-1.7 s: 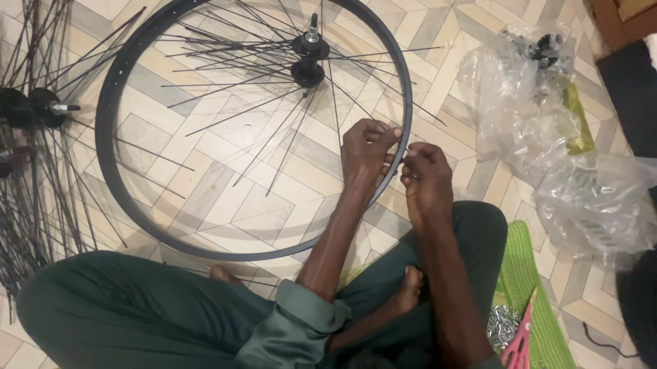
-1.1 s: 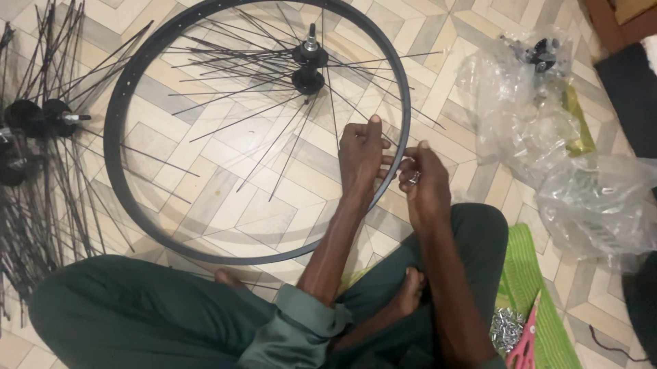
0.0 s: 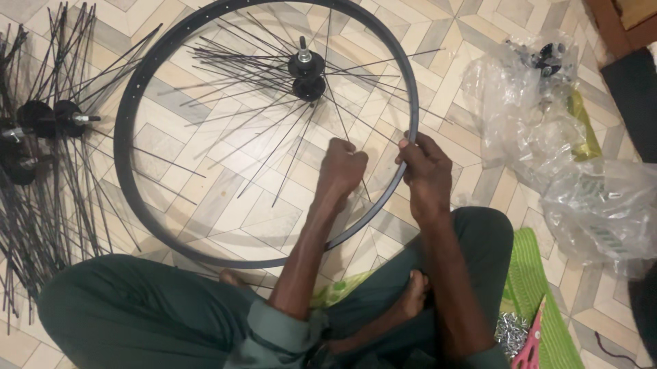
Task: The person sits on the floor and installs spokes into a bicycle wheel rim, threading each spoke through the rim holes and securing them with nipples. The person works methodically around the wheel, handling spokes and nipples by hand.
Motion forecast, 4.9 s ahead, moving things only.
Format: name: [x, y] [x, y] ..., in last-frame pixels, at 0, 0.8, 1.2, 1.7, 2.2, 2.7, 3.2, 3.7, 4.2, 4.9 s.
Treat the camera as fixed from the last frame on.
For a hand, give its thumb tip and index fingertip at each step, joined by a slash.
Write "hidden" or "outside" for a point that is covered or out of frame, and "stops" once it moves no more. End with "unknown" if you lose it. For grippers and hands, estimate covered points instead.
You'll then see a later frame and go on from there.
black bicycle wheel rim: [266, 128] [286, 132] [301, 124] [321, 128] [333, 125] [338, 112] [313, 106] [305, 102] [300, 105] [286, 120]
black hub with spokes: [307, 76] [310, 73] [326, 61] [352, 73] [371, 79] [379, 66] [354, 60] [344, 50] [334, 55] [312, 65]
handful of silver spoke nipples: hidden [445, 181] [455, 197] [488, 202] [513, 199] [513, 196] [488, 182] hidden hidden hidden
left hand: [364, 154]/[352, 148] [427, 139]/[418, 146] [447, 131]/[436, 141] [489, 142]/[471, 150] [495, 137]/[480, 140] [492, 125]/[479, 130] [459, 120]/[447, 124] [451, 111]/[444, 115] [437, 121]/[433, 120] [305, 131]/[293, 107]
right hand: [404, 142]/[402, 136] [448, 179]/[441, 161] [465, 184]/[456, 178] [497, 180]/[490, 176] [523, 176]/[526, 167] [541, 149]/[514, 150] [505, 145]/[487, 146] [493, 140]/[481, 140] [445, 152]/[442, 151] [416, 165]/[430, 146]

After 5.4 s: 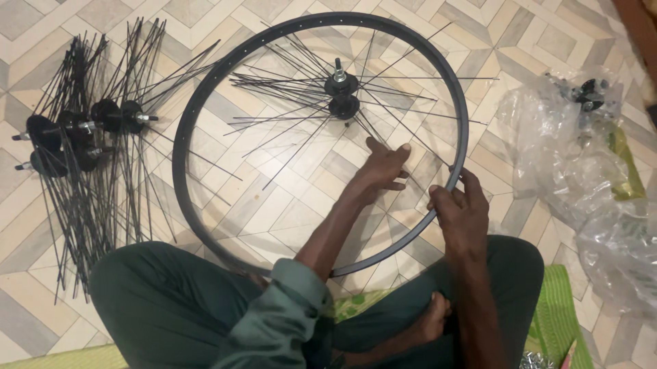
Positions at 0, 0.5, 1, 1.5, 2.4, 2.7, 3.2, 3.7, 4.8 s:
black bicycle wheel rim: [320, 145] [318, 150] [320, 151] [315, 156] [309, 153] [293, 150] [294, 132] [304, 132] [306, 130]
black hub with spokes: [343, 96] [337, 97] [344, 92] [331, 103] [321, 109] [311, 113] [306, 108] [316, 107] [317, 105]
left hand: [406, 147]/[371, 140] [360, 130]/[366, 121] [329, 93]/[331, 79] [336, 116]/[341, 121] [350, 165]/[351, 152] [366, 174]/[370, 185] [381, 164]/[381, 166] [398, 163]/[395, 169] [385, 149]/[385, 152]
right hand: [435, 188]/[448, 169] [425, 191]/[438, 172] [430, 190]/[443, 171] [415, 190]/[429, 172] [401, 183]/[412, 169] [386, 170]/[392, 162] [405, 132]/[403, 132] [423, 130]/[420, 129] [444, 138]/[429, 136]

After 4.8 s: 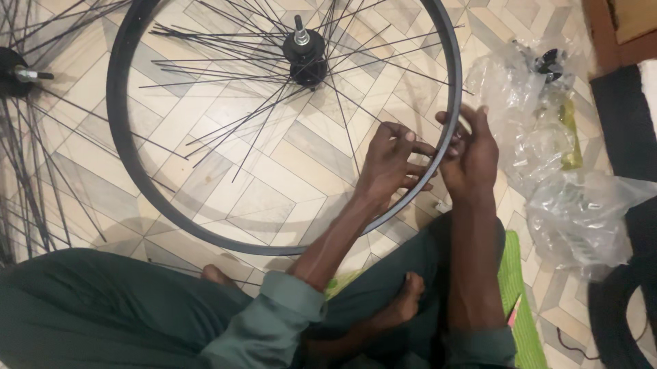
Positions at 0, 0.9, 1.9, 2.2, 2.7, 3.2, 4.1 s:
black bicycle wheel rim: [284, 97] [285, 106] [273, 109] [272, 110] [274, 113] [266, 117] [275, 143]
black hub with spokes: [306, 58] [314, 54] [317, 64] [317, 63] [320, 68] [312, 72] [314, 90]
left hand: [414, 131]/[409, 135] [432, 120]/[430, 136] [434, 132]/[423, 140] [435, 134]/[423, 139] [433, 135]/[423, 146] [421, 138]/[415, 153] [395, 194]/[384, 199]
right hand: [482, 113]/[457, 109] [434, 188]/[428, 181] [460, 164]/[462, 156] [461, 154]/[456, 149] [470, 154]/[456, 153] [462, 159]/[452, 153] [440, 172]/[428, 174]

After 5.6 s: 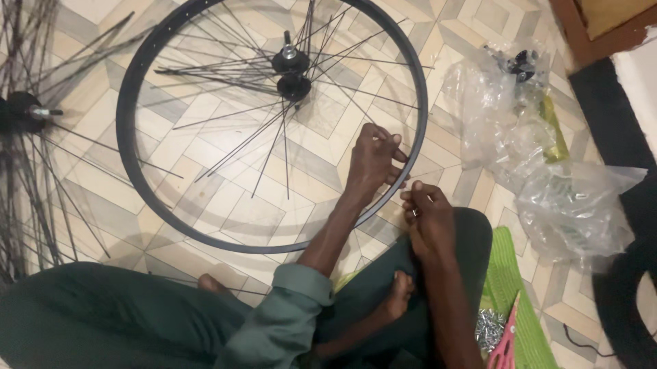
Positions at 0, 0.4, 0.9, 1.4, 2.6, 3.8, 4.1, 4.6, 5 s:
black bicycle wheel rim: [272, 117] [249, 112] [246, 109] [260, 118] [257, 129] [266, 139] [259, 140] [258, 145] [265, 140]
black hub with spokes: [293, 74] [273, 76] [283, 78] [290, 81] [288, 91] [279, 96] [276, 99] [268, 104] [270, 101]
handful of silver spoke nipples: [414, 212] [381, 199] [392, 195] [405, 191] hidden hidden hidden hidden hidden
left hand: [397, 136]/[387, 140] [365, 131]/[360, 137] [388, 142]/[382, 148] [397, 145]/[388, 153] [380, 144]/[383, 155] [272, 149]/[266, 130] [270, 145]/[261, 136] [253, 144]/[251, 138] [270, 137]/[245, 96]
right hand: [417, 184]/[413, 188] [387, 179]/[384, 182] [409, 177]/[407, 173] [410, 170]/[411, 167] [404, 175]/[406, 168] [377, 174]/[389, 166] [365, 176]/[380, 168] [358, 181]/[371, 173] [369, 176]/[384, 165]

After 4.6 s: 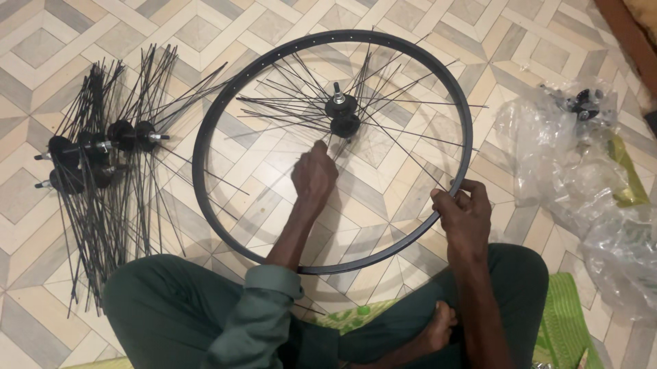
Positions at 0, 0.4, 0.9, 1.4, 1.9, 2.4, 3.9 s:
black bicycle wheel rim: [333, 152] [340, 147] [327, 153] [329, 154] [322, 157] [326, 156] [323, 163]
black hub with spokes: [343, 116] [345, 114] [332, 124] [334, 123] [327, 129] [329, 130] [325, 135]
left hand: [325, 153]/[324, 149] [341, 149]/[322, 108] [329, 154]/[330, 151] [306, 152]/[300, 144] [331, 158]/[317, 147] [340, 167]/[325, 158] [307, 150]/[308, 134]
right hand: [436, 193]/[449, 186] [449, 188]/[465, 178] [427, 189]/[440, 180] [428, 192]/[441, 183] [417, 193]/[430, 184] [421, 191]/[435, 181] [416, 194]/[428, 184]

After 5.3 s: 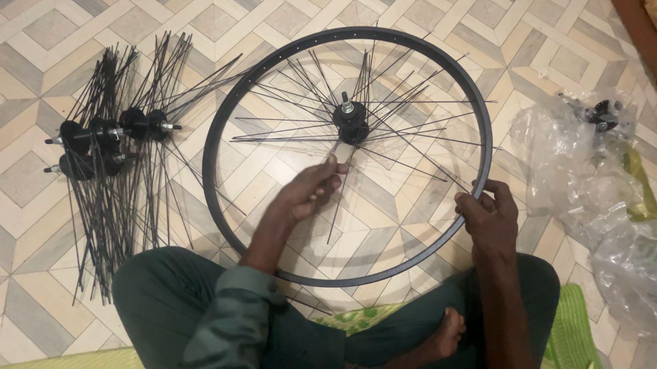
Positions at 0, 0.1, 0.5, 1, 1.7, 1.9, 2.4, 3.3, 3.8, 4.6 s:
black bicycle wheel rim: [347, 156] [347, 156] [346, 154] [339, 148] [335, 139] [328, 133] [322, 138] [338, 146] [359, 187] [326, 243]
black hub with spokes: [351, 123] [351, 122] [350, 128] [349, 120] [352, 113] [353, 113] [352, 115] [370, 120] [395, 159] [367, 217]
handful of silver spoke nipples: hidden hidden hidden [481, 201] [472, 217] hidden hidden hidden hidden hidden
left hand: [334, 155]/[347, 170] [321, 144]/[340, 163] [411, 186]/[419, 190] [438, 173]/[440, 181] [446, 160]/[440, 165] [449, 163]/[444, 167] [432, 156]/[430, 163] [454, 168]/[449, 175] [482, 206]/[474, 208] [455, 234]/[458, 244]
right hand: [460, 196]/[473, 186] [460, 196]/[473, 186] [459, 192]/[470, 183] [489, 183]/[486, 178] [479, 205]/[478, 202] [478, 206]/[474, 198] [459, 190]/[468, 187] [497, 186]/[482, 186] [534, 233]/[520, 229] [504, 273]/[495, 270]

